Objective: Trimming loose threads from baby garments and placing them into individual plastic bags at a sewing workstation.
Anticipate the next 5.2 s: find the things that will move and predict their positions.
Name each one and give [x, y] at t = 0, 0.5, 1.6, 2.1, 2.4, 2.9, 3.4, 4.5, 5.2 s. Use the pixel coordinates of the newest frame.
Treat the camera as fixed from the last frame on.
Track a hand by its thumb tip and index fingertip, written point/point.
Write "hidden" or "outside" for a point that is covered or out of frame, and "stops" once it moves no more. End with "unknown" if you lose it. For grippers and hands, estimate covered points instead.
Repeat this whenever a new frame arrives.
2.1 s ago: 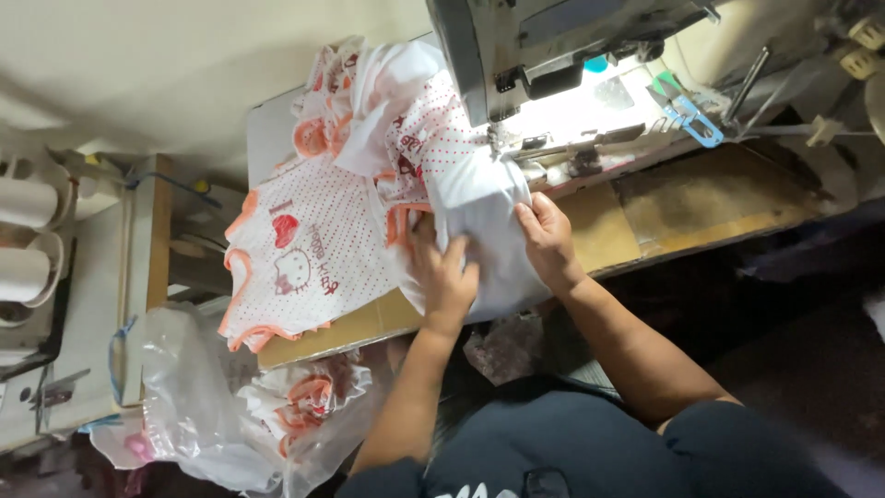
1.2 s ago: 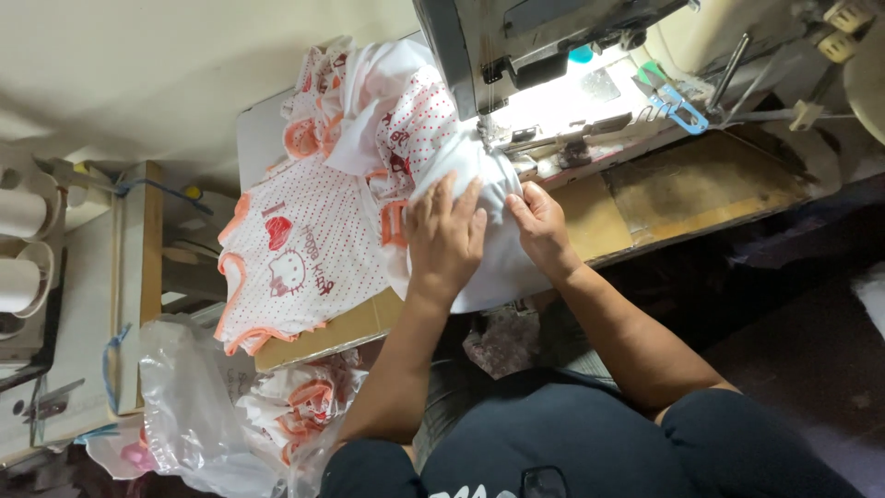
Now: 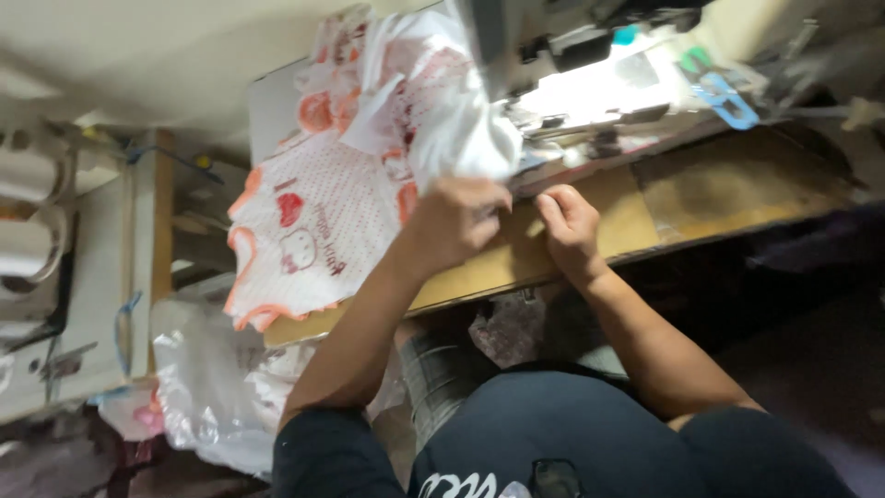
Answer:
white dotted baby shirt with orange trim: [445, 118] [400, 112] [419, 98] [419, 98] [419, 98] [419, 98] [419, 98] [419, 98] hidden
white dotted baby shirt with orange trim: [315, 232] [315, 232] [477, 335] [494, 248] [503, 257] [480, 243] [502, 246] [475, 200] [474, 194]
left hand: [495, 218]/[505, 211] [371, 182]/[371, 203] [386, 305]/[394, 306] [488, 165]/[499, 156] [490, 157]/[510, 155] [522, 194]/[514, 151] [514, 166]/[501, 129] [414, 159]/[414, 131] [473, 261]/[491, 234]
right hand: [541, 195]/[535, 203] [530, 207]/[528, 210] [523, 223]/[526, 228] [535, 186]/[538, 171] [536, 172]/[520, 177] [529, 196]/[522, 207] [535, 175]/[530, 184] stops

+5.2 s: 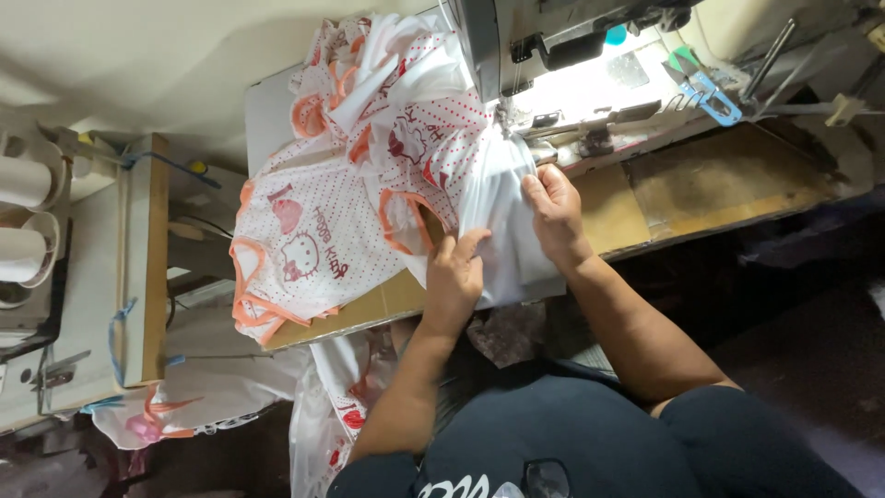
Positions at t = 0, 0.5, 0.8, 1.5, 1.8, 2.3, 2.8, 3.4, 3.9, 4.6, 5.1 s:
white dotted baby shirt with orange trim: [470, 194] [470, 175] [459, 157] [429, 107] [419, 96] [412, 80] stops
white dotted baby shirt with orange trim: [311, 242] [311, 242] [311, 242] [311, 242] [311, 242] [310, 234] [308, 243] [450, 262] [479, 261] [468, 240] [494, 241]
left hand: [470, 261]/[488, 233] [440, 207]/[461, 183] [445, 154]/[456, 127] [459, 164]/[475, 142] [407, 159]/[419, 150] [392, 272]/[384, 269] [297, 288]/[292, 268] [430, 177]/[434, 143] [487, 161]/[505, 155] [518, 185]/[509, 143] [500, 168]/[495, 138]
right hand: [528, 176]/[526, 189] [527, 175]/[528, 190] [524, 177]/[523, 191] [529, 186]/[525, 190] [518, 212]/[516, 210] [492, 214]/[488, 210] [378, 219]/[363, 206] [508, 163]/[503, 150] [529, 185]/[527, 178] [522, 191]/[512, 207] [527, 175]/[521, 189]

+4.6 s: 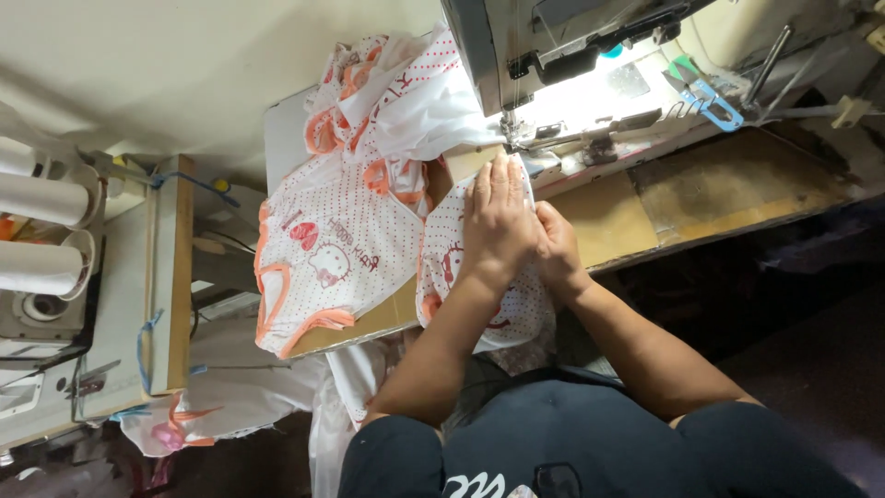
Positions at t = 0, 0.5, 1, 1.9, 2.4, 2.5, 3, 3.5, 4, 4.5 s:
white dotted baby shirt with orange trim: [477, 256] [502, 257] [485, 242] [478, 207] [478, 204] [480, 201] [476, 185] [454, 171] [447, 157] [417, 128]
left hand: [525, 202]/[516, 162] [507, 186]/[501, 157] [423, 236]/[441, 216] [479, 277]/[488, 270] [472, 255]/[488, 229] [464, 247]/[481, 221] [437, 191]/[453, 164] [527, 206]/[532, 183] [436, 165]/[440, 150] [335, 128]/[335, 134]
right hand: [530, 207]/[521, 223] [534, 192]/[529, 205] [534, 198]/[531, 215] [540, 190]/[535, 204] [537, 190]/[536, 205] [537, 190]/[537, 205] [533, 188]/[531, 204] [539, 188]/[535, 207] [533, 210]/[531, 222] [534, 219]/[530, 223]

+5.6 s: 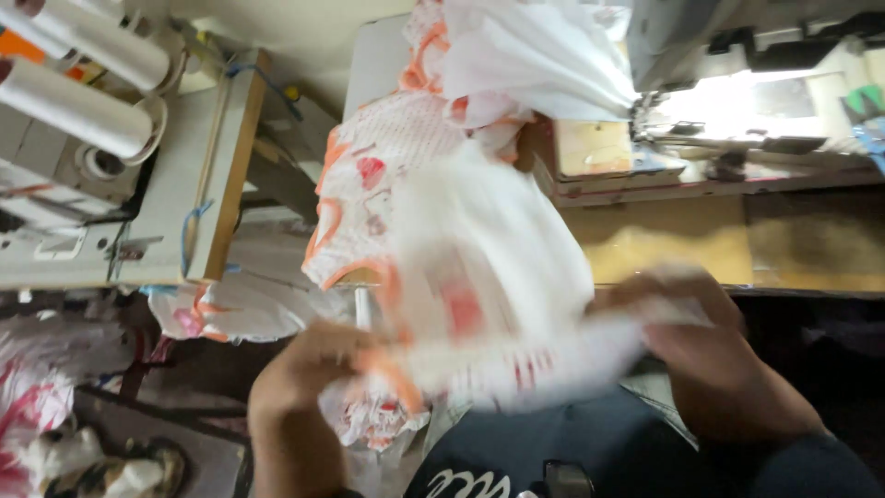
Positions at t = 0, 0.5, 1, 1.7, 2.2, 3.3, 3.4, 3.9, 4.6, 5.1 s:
white dotted baby shirt with orange trim: [491, 297] [580, 235] [602, 236] [605, 249] [616, 234] [620, 237] [636, 234] [598, 207] [609, 163] [595, 185]
left hand: [366, 384]/[417, 366] [617, 157]/[628, 112] [615, 154]/[648, 143] [617, 151]/[650, 121] [632, 143]/[635, 130] [650, 157]/[641, 105] [661, 153]/[648, 119] [512, 198]/[536, 183] [571, 205]/[592, 198] [540, 269]/[568, 251]
right hand: [662, 320]/[627, 291] [622, 146]/[619, 143] [652, 184]/[644, 178] [631, 184]/[639, 157] [648, 183]/[644, 174] [658, 183]/[644, 189] [651, 181]/[639, 190] [640, 185]/[630, 197] stops

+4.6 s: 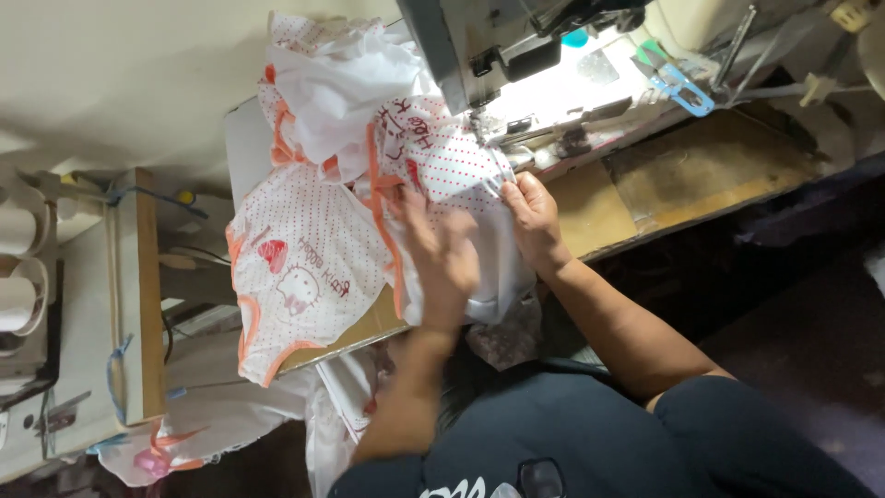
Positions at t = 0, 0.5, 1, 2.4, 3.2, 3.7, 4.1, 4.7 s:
white dotted baby shirt with orange trim: [449, 194] [455, 212] [457, 201] [402, 161] [408, 153] stops
white dotted baby shirt with orange trim: [304, 270] [304, 270] [304, 270] [304, 270] [292, 270] [426, 347] [473, 258] [479, 264]
left hand: [451, 230]/[464, 220] [456, 293]/[472, 268] [426, 243]/[443, 209] [420, 221]/[351, 141] [305, 321]/[293, 300] [339, 333]/[345, 346] [482, 165]/[476, 136] [476, 158]/[488, 160]
right hand: [509, 182]/[506, 194] [511, 180]/[511, 193] [511, 181]/[512, 194] [507, 205]/[511, 217] [346, 254]/[338, 249] [529, 230]/[542, 242] [499, 179]/[506, 163] [507, 187]/[499, 201]

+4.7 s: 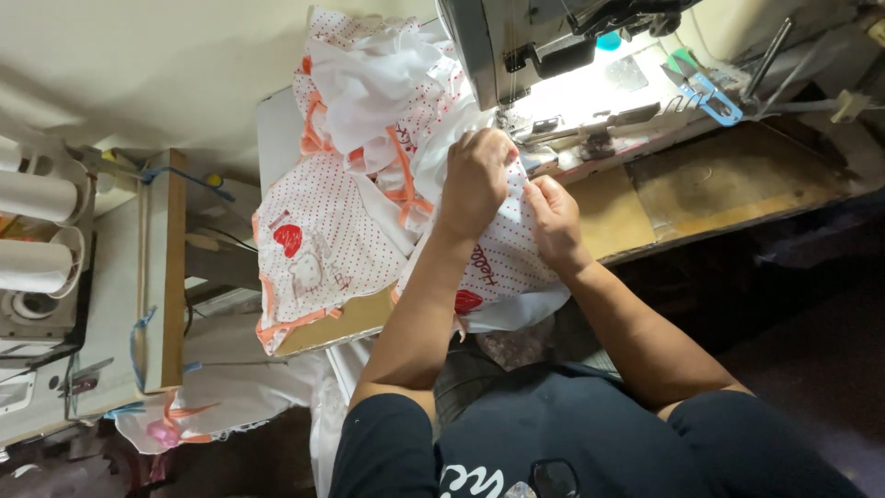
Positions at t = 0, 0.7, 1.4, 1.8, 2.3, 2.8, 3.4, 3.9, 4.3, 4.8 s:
white dotted baby shirt with orange trim: [498, 256] [488, 252] [479, 224] [473, 199] [482, 207] [483, 215] [485, 208] [483, 191] [460, 159] [445, 136]
left hand: [502, 153]/[513, 155] [518, 171]/[499, 129] [409, 201]/[426, 179] [406, 160]/[414, 131] [452, 291]/[475, 271] [475, 300]/[493, 281] [472, 274]/[489, 245] [463, 236]/[478, 202] [507, 189]/[514, 170] [506, 171]/[516, 152]
right hand: [529, 184]/[521, 198] [531, 180]/[523, 192] [530, 188]/[525, 201] [529, 182]/[525, 196] [544, 218]/[542, 194] [551, 201]/[537, 209] [542, 183]/[542, 200] [535, 188]/[538, 202] [529, 178]/[528, 196] [529, 171]/[529, 196]

